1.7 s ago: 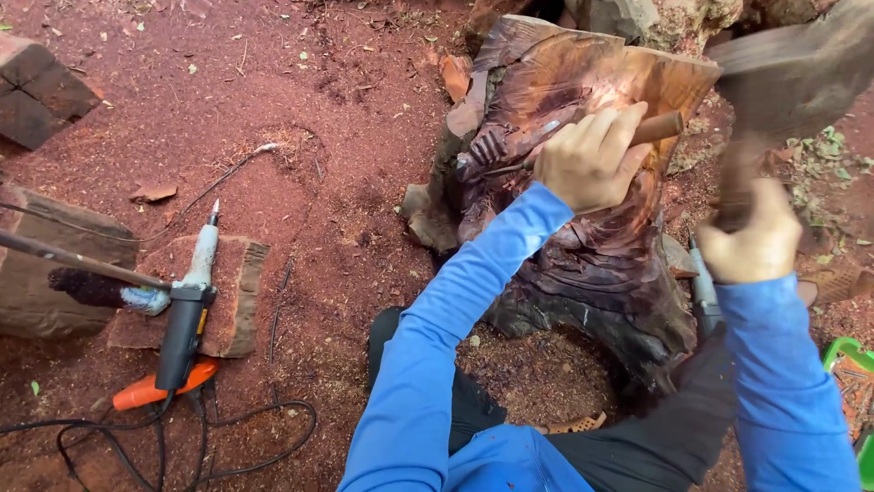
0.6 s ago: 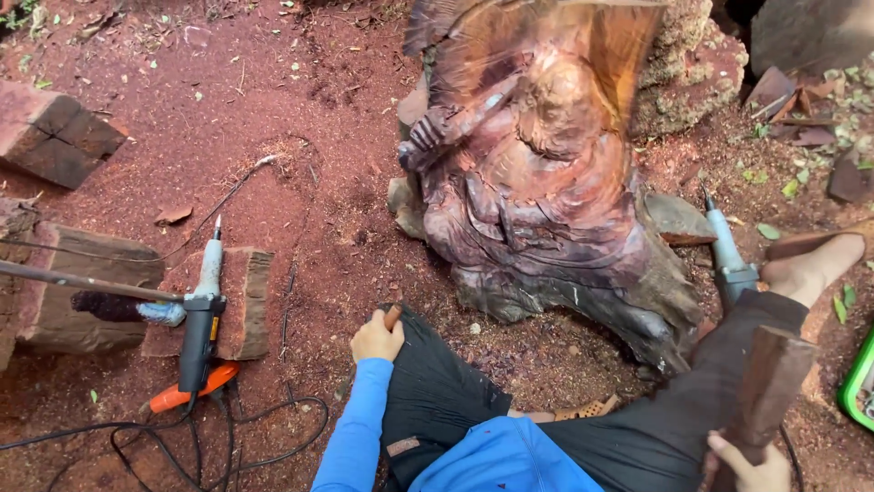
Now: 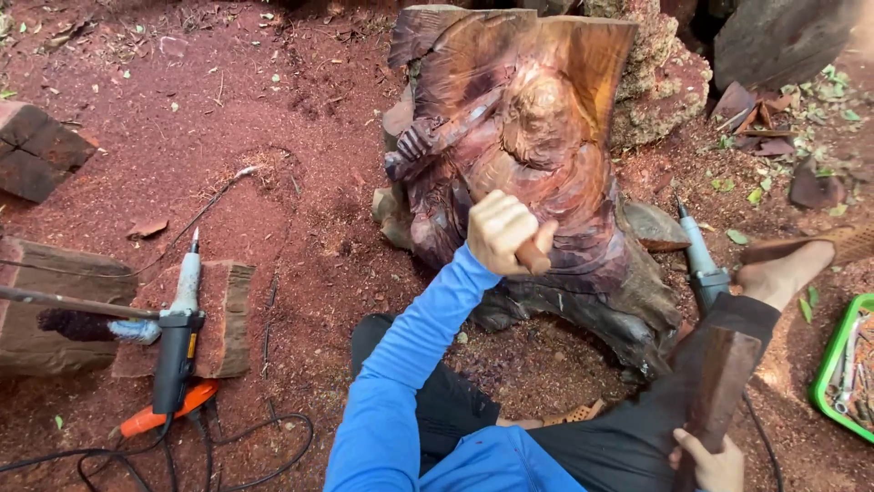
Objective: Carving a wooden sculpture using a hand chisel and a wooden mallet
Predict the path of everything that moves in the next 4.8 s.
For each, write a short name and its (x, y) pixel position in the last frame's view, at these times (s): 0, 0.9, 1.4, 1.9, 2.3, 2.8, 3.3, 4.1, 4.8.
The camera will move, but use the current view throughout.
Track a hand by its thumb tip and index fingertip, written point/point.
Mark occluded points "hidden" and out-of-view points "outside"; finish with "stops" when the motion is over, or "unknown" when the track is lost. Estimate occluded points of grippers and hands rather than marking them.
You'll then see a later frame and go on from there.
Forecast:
wooden-handled chisel: (516, 243) (583, 218) (651, 252) (617, 199) (626, 186) (621, 182) (618, 185) (602, 209) (590, 226)
dark wooden mallet: (713, 410) (713, 408) (787, 385) (813, 353) (793, 201) (804, 201) (753, 203) (739, 264) (696, 311)
left hand: (555, 227)/(527, 249) (667, 231)/(640, 229) (709, 275)/(711, 258) (694, 191)/(671, 196) (684, 173)/(678, 166) (690, 159)/(670, 166) (688, 167)/(670, 166) (671, 205)/(656, 200) (647, 231)/(634, 238)
right hand: (681, 433)/(686, 433) (685, 429)/(689, 425) (707, 434)/(721, 397) (727, 390)/(747, 375) (742, 278)/(761, 240) (726, 264)/(740, 239) (719, 275)/(732, 252) (660, 306)/(680, 282) (619, 359)/(630, 345)

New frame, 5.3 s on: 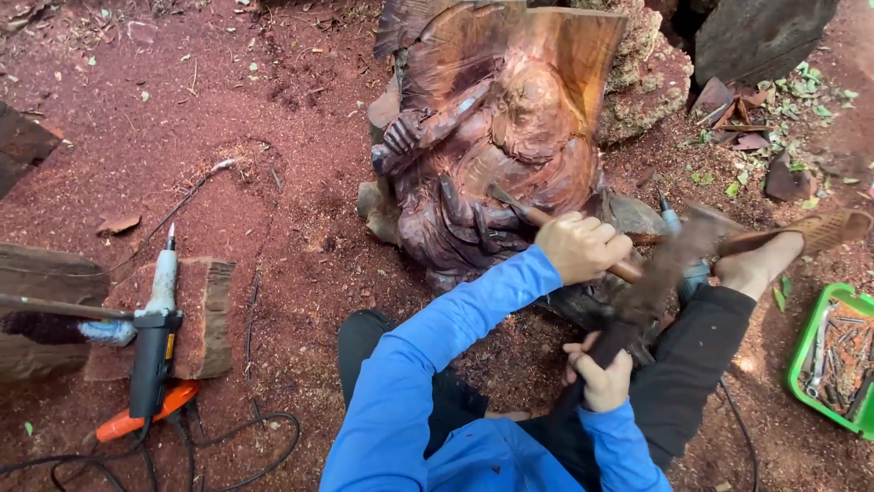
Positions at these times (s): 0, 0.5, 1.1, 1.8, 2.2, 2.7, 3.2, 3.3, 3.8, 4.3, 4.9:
wooden-handled chisel: (564, 232) (561, 270) (568, 267) (561, 243) (560, 245) (511, 313) (342, 353) (349, 345) (541, 338) (535, 356) (448, 302)
dark wooden mallet: (645, 301) (712, 358) (772, 412) (662, 306) (693, 357) (630, 326) (655, 333) (648, 333) (614, 325) (597, 334) (445, 415)
left hand: (622, 245)/(601, 238) (626, 309)/(608, 295) (642, 319)/(613, 296) (623, 260)/(613, 263) (620, 268)/(606, 265) (566, 355)/(554, 329) (356, 339)/(341, 348) (363, 339)/(348, 345) (592, 374)/(569, 370) (528, 360)/(554, 358) (462, 310)/(452, 308)
right hand: (583, 361)/(590, 348) (636, 412)/(647, 395) (646, 404)/(662, 393) (569, 358)/(580, 360) (564, 359)/(570, 360) (561, 367)/(563, 358) (584, 374)/(576, 367) (580, 374)/(574, 368) (560, 369)/(558, 369) (547, 364)/(557, 352) (508, 479)/(507, 428)

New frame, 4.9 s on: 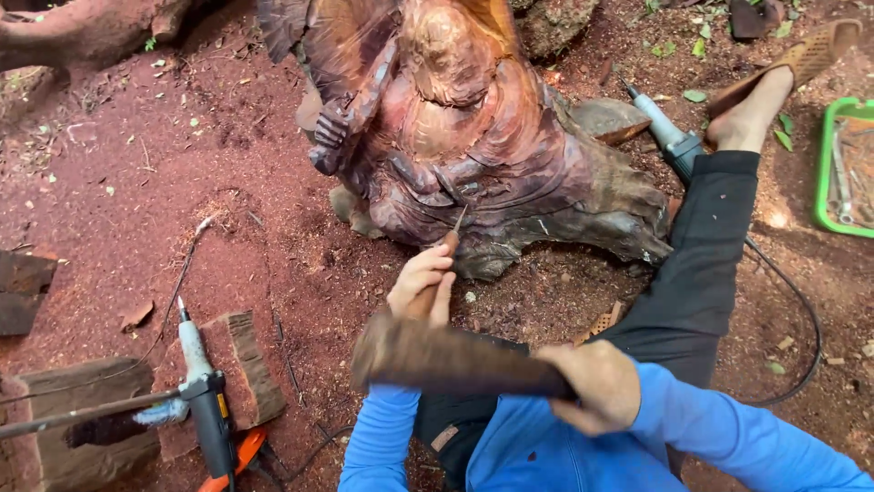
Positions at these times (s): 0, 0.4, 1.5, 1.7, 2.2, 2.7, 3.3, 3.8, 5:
wooden-handled chisel: (440, 262) (443, 270) (434, 271) (435, 270) (481, 298) (430, 244) (476, 345) (486, 343) (636, 242)
dark wooden mallet: (478, 366) (435, 388) (425, 351) (416, 369) (507, 372) (684, 305) (703, 297) (697, 299) (857, 328)
left hand: (456, 265)/(445, 267) (461, 277)/(451, 283) (450, 274)/(437, 280) (450, 274)/(437, 279) (499, 324)/(473, 309) (442, 264)/(432, 258) (509, 366)/(509, 348) (519, 364)/(518, 346) (716, 287)/(695, 268)
right hand: (558, 402)/(537, 355) (532, 421)/(505, 379) (506, 394)/(494, 360) (507, 392)/(498, 369) (583, 406)/(567, 361) (688, 363)/(697, 339) (687, 343)/(689, 341) (686, 339)/(690, 336) (729, 344)/(740, 346)

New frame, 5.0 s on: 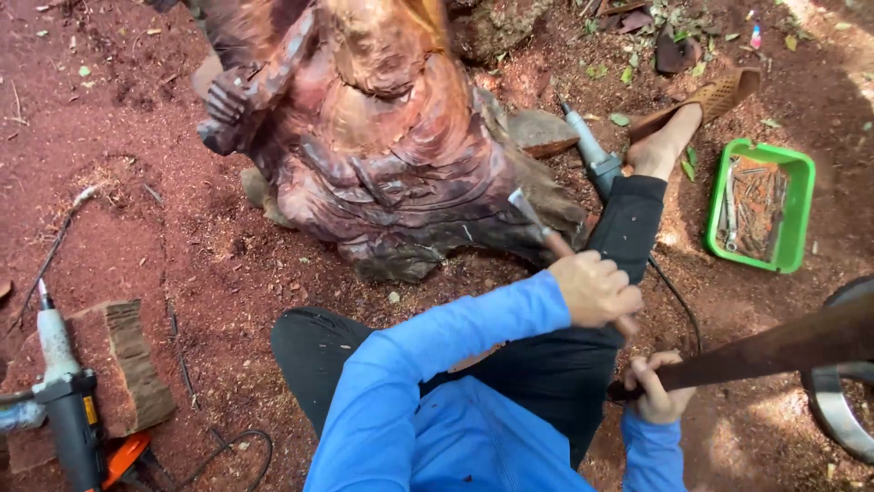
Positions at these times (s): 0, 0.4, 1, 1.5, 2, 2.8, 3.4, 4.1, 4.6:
wooden-handled chisel: (571, 261) (585, 224) (584, 216) (585, 212) (623, 232) (594, 210) (636, 221) (597, 204) (590, 189)
dark wooden mallet: (751, 355) (728, 327) (708, 278) (716, 305) (727, 276) (711, 297) (735, 291) (713, 346) (682, 251)
left hand: (638, 312)/(622, 292) (641, 253)/(633, 242) (634, 242)/(633, 236) (631, 248)/(635, 232) (702, 263)/(674, 251) (630, 250)/(633, 233) (692, 260)/(686, 249) (639, 240)/(642, 224) (635, 225)/(635, 209)
right hand: (644, 362)/(654, 364) (604, 344)/(610, 347) (599, 337)/(611, 342) (586, 330)/(597, 339) (607, 336)/(618, 345) (584, 326)/(593, 333) (610, 345)/(623, 345) (605, 329)/(608, 328) (591, 324)/(592, 325)

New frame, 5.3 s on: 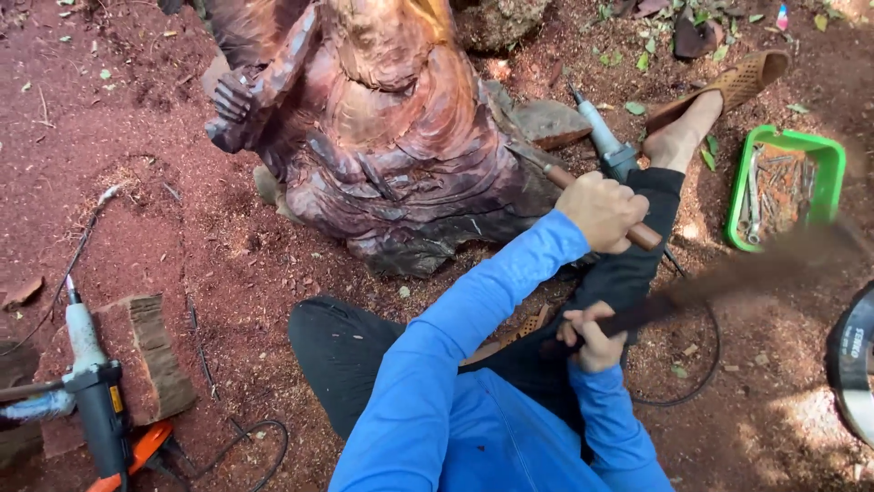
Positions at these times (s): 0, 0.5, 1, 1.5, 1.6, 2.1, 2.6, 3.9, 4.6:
wooden-handled chisel: (582, 193) (582, 179) (604, 144) (603, 130) (607, 136) (604, 135) (605, 127) (602, 127) (593, 97)
dark wooden mallet: (710, 284) (779, 344) (771, 289) (697, 201) (722, 217) (784, 200) (760, 178) (790, 174) (769, 107)
left hand: (623, 224)/(627, 207) (626, 211)/(628, 195) (656, 163)/(646, 148) (657, 130)/(648, 125) (695, 141)/(667, 131) (662, 131)/(652, 118) (666, 122)/(643, 106) (662, 111)/(650, 105) (645, 78)/(630, 65)
right hand: (577, 321)/(581, 328) (725, 324)/(768, 319) (695, 280)/(716, 270) (656, 292)/(660, 274) (664, 300)/(672, 282) (700, 238)/(720, 220) (717, 230)/(740, 208) (732, 222)/(751, 208) (725, 170)/(739, 150)

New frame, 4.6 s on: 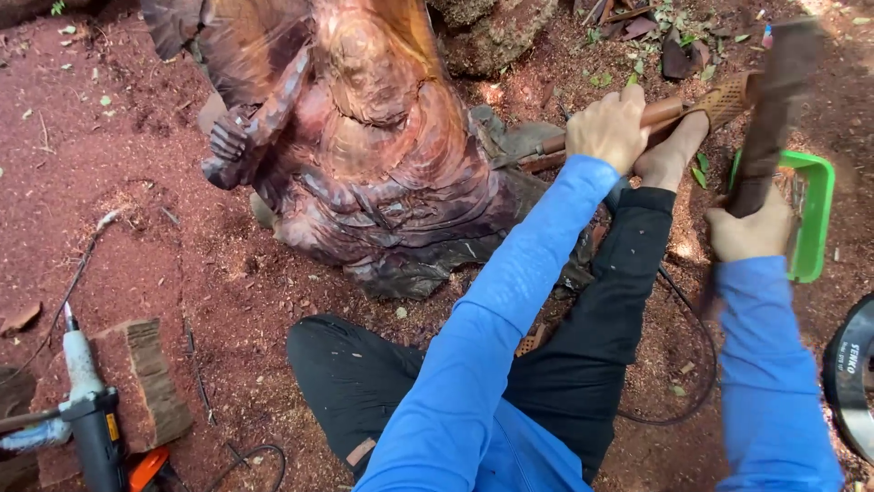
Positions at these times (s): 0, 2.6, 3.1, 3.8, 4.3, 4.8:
wooden-handled chisel: (590, 135) (543, 23) (574, 118) (586, 177) (582, 258) (597, 233)
dark wooden mallet: (762, 150) hidden hidden (685, 130) (766, 324) (788, 296)
left hand: (641, 119)/(626, 107) (572, 9)/(570, 19) (602, 81)/(596, 87) (607, 200)/(616, 190) (625, 287)/(625, 275) (655, 246)/(644, 239)

